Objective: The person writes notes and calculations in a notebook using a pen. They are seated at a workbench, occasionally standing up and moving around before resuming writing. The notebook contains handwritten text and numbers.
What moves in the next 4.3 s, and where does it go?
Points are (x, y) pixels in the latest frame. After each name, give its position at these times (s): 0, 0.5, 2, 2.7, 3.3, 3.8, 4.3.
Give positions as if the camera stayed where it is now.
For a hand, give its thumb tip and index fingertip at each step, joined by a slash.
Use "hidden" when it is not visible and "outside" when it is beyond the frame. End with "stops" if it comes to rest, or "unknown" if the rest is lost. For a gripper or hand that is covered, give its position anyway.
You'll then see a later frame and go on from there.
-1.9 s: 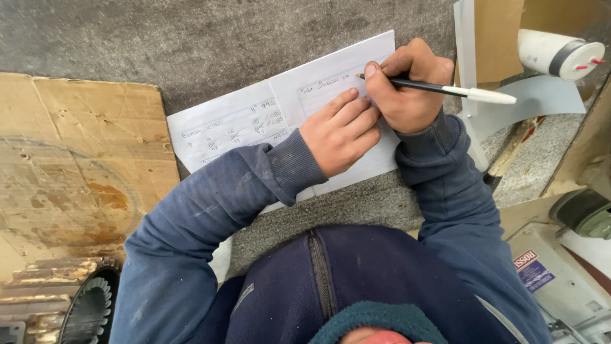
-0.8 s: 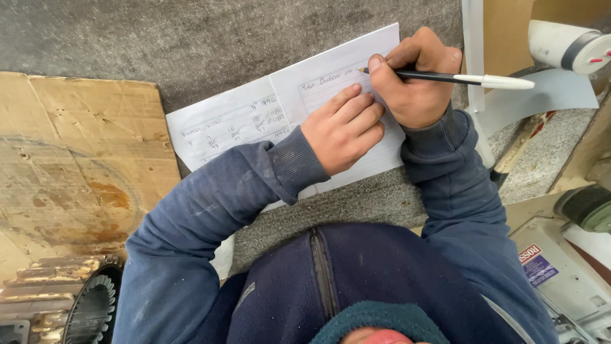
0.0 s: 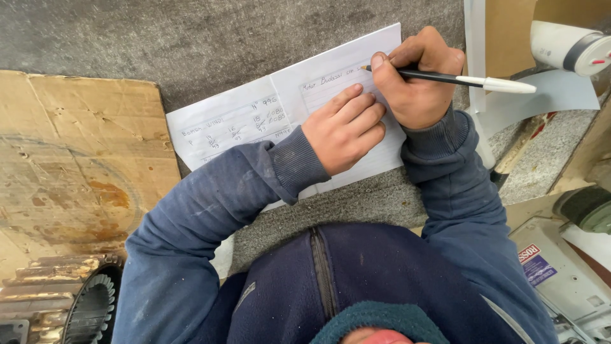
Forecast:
black ballpoint pen with white cap: (447, 78) (449, 79) (476, 77) (469, 79) (473, 79) (474, 70) (476, 70)
left hand: (378, 123)/(375, 128) (378, 124)/(375, 128) (378, 128)/(386, 121) (377, 129)/(395, 117) (377, 128)/(387, 119) stops
right hand: (378, 52)/(398, 65) (382, 50)/(402, 64) (404, 48)/(426, 63) (402, 45)/(421, 61) (406, 43)/(427, 61) (408, 37)/(419, 58) (409, 35)/(419, 57)

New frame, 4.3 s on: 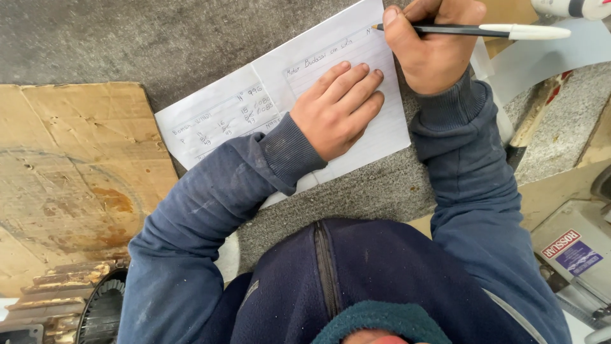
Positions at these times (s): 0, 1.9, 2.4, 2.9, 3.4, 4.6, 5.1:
black ballpoint pen with white cap: (470, 31) (484, 31) (470, 31) (471, 30) (473, 29) (480, 28) (479, 29)
right hand: (393, 3)/(407, 25) (408, 16)/(426, 27) (397, 9)/(417, 22) (395, 10)/(418, 22) (398, 9)/(421, 23) (403, 7)/(426, 21) (405, 6)/(428, 19)

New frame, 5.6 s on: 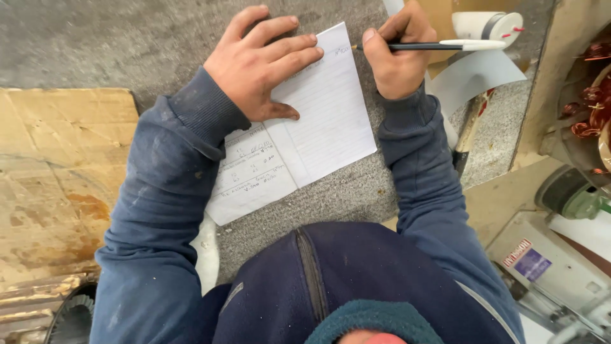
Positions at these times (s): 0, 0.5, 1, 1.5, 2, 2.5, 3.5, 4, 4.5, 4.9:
black ballpoint pen with white cap: (428, 46) (396, 140) (345, 277) (373, 236) (380, 209) (402, 208) (431, 175) (438, 189) (451, 204) (462, 163)
left hand: (304, 118)/(319, 47) (283, 68)/(288, 29) (314, 105)/(323, 88) (312, 112)/(317, 78) (336, 250)/(335, 235) (330, 248)/(338, 236) (342, 256)/(348, 247) (336, 232)/(340, 220) (308, 246)/(305, 229) (303, 231)/(294, 215)
right hand: (372, 26)/(387, 40) (363, 114)/(361, 113) (332, 254)/(334, 240) (368, 227)/(362, 227) (367, 220)/(370, 217) (385, 219)/(385, 224) (414, 178)/(404, 181) (410, 204)/(406, 206) (428, 214)/(405, 214) (432, 174)/(412, 178)

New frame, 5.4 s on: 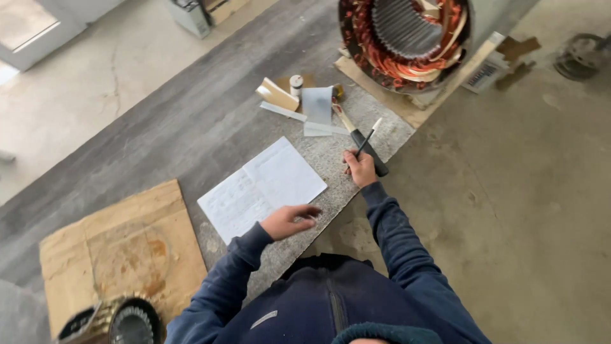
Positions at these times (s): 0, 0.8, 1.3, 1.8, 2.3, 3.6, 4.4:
black ballpoint pen with white cap: (364, 144) (365, 146) (366, 147) (279, 131) (264, 126) (282, 108) (270, 115)
left hand: (314, 222)/(320, 211) (277, 174)/(278, 165) (270, 169)/(270, 161) (262, 175)/(261, 164) (253, 161)/(258, 165) (256, 163)/(258, 165) (262, 168)/(261, 167)
right hand: (345, 152)/(345, 157) (344, 156)/(345, 160) (343, 156)/(343, 163) (256, 146)/(258, 143) (249, 141)/(254, 136) (263, 117)/(269, 122) (261, 122)/(264, 125)

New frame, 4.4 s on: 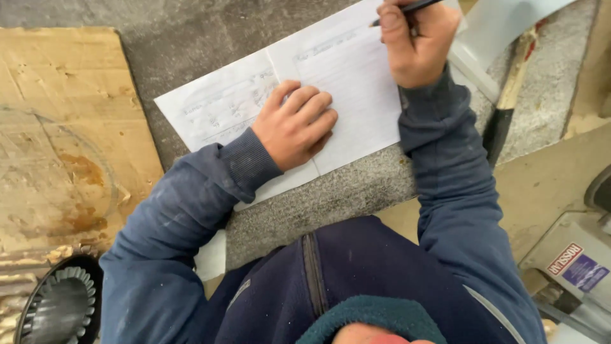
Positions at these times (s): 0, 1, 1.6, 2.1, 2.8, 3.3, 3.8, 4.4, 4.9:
black ballpoint pen with white cap: (416, 6) (366, 50) (385, 52) (400, 36) (404, 65) (381, 65) (374, 76) stops
left hand: (329, 125)/(326, 118) (337, 153)/(342, 141) (345, 159)/(327, 144) (346, 139)/(351, 118) (327, 130)/(334, 117) (323, 126)/(331, 115) (325, 128)/(331, 114) (323, 123)/(330, 113) (321, 123)/(329, 113)
right hand: (386, 16)/(380, 13) (320, 63)/(325, 50) (327, 58)/(333, 50) (348, 26)/(362, 19) (338, 51)/(358, 46) (317, 56)/(335, 58) (313, 67)/(332, 69) stops

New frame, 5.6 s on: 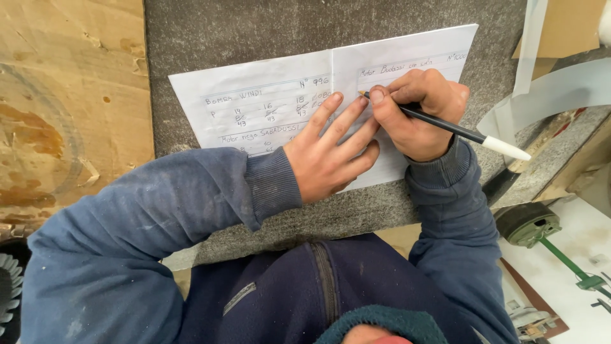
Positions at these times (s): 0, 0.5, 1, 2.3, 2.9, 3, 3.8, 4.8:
black ballpoint pen with white cap: (445, 125) (447, 125) (450, 123) (477, 128) (485, 125) (490, 121) (487, 131) (478, 130)
right hand: (376, 89)/(398, 100) (376, 88)/(398, 101) (381, 84)/(402, 100) (412, 81)/(429, 99) (424, 73)/(439, 93) (422, 72)/(438, 93) (417, 83)/(432, 105) (410, 85)/(427, 105)

